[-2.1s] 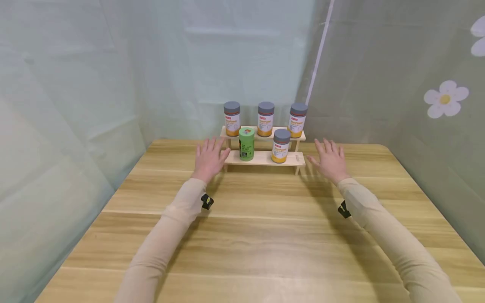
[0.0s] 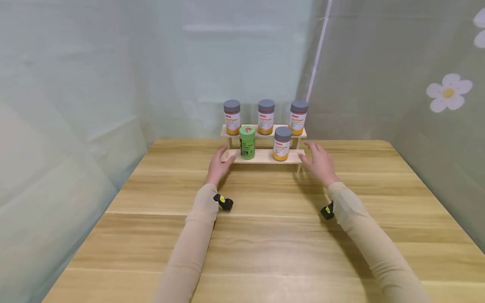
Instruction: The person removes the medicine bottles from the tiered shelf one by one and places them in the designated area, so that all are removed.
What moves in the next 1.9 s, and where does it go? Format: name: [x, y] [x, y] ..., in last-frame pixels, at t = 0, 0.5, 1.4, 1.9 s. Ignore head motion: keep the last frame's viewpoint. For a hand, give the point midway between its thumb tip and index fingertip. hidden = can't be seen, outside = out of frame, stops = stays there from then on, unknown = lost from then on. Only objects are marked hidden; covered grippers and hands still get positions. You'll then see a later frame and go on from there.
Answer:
right hand: [295, 148] [294, 148] [300, 128] [294, 116]

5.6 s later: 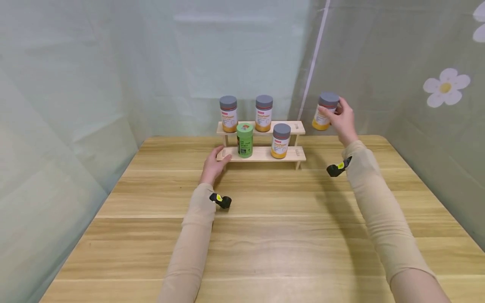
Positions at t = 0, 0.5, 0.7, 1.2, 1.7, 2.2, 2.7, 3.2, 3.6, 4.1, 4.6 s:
gray-capped medicine bottle with white and orange label: [325, 112] [333, 113] [335, 113] [336, 122] [333, 127] [326, 137] [319, 142] stops
right hand: [317, 101] [324, 104] [327, 104] [328, 112] [326, 118] [318, 129] [312, 133] [311, 135] [312, 135] [317, 123] [311, 113]

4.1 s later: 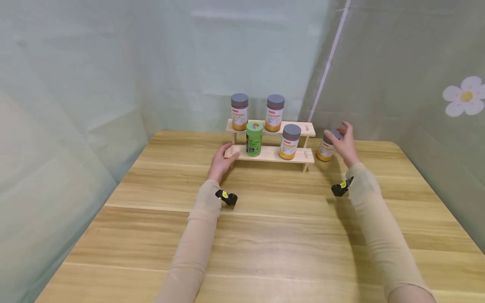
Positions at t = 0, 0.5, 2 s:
right hand: [328, 125] [323, 115] [282, 99]

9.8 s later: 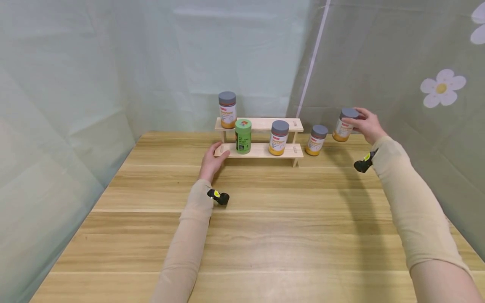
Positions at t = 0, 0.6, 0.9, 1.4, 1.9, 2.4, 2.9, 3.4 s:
gray-capped medicine bottle with white and orange label: [345, 125] [344, 134] [342, 139] stops
right hand: [340, 112] [338, 121] [336, 126] [335, 130] [337, 130] [341, 123] [336, 114] [326, 113]

